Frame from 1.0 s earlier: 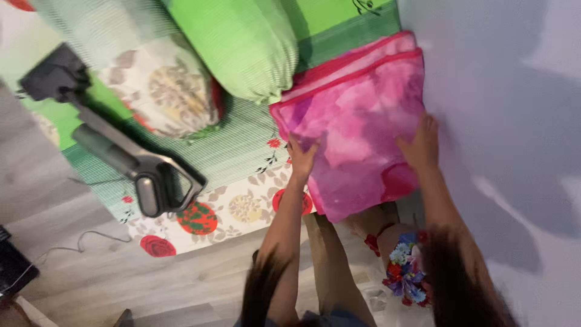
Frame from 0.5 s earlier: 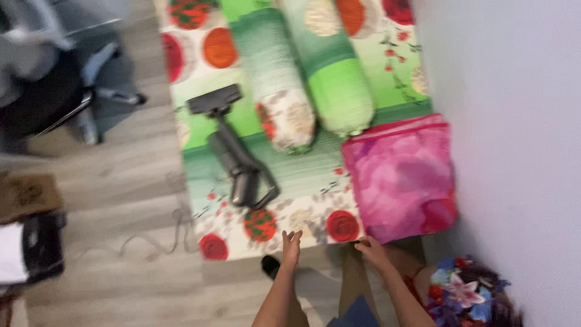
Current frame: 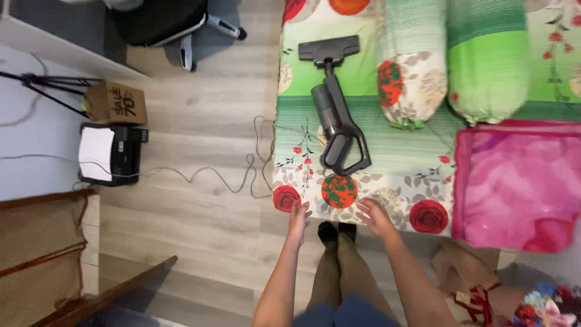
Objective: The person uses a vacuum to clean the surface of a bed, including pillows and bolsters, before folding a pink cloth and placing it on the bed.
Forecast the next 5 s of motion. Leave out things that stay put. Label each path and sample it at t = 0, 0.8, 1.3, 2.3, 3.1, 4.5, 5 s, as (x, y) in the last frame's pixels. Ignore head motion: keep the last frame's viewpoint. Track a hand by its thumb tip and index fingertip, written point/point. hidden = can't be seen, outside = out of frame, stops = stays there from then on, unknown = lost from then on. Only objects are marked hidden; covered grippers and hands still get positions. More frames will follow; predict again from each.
black corded stick vacuum: (333, 109) (323, 86) (289, 150) (55, 191) (21, 133) (116, 82) (40, 108)
left hand: (306, 205)/(296, 200) (305, 183)/(298, 172) (274, 232)/(267, 218) (79, 244)/(80, 232) (58, 199)/(67, 192) (135, 134)/(127, 130) (74, 157)/(70, 151)
right hand: (364, 199)/(360, 196) (346, 145)/(349, 141) (316, 187)/(321, 179) (92, 174)/(93, 177) (73, 161)/(81, 151) (136, 148)/(147, 145) (106, 168)/(123, 159)

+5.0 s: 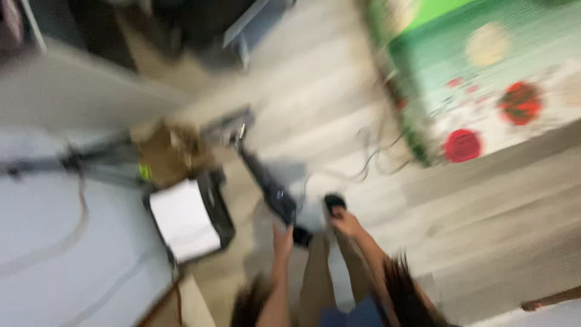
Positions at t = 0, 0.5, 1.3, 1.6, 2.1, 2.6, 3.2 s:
left hand: (293, 222)/(272, 222) (366, 198)/(350, 193) (555, 6)/(549, 4) outside outside outside outside
right hand: (328, 219)/(331, 205) (509, 269)/(489, 258) outside outside outside outside outside

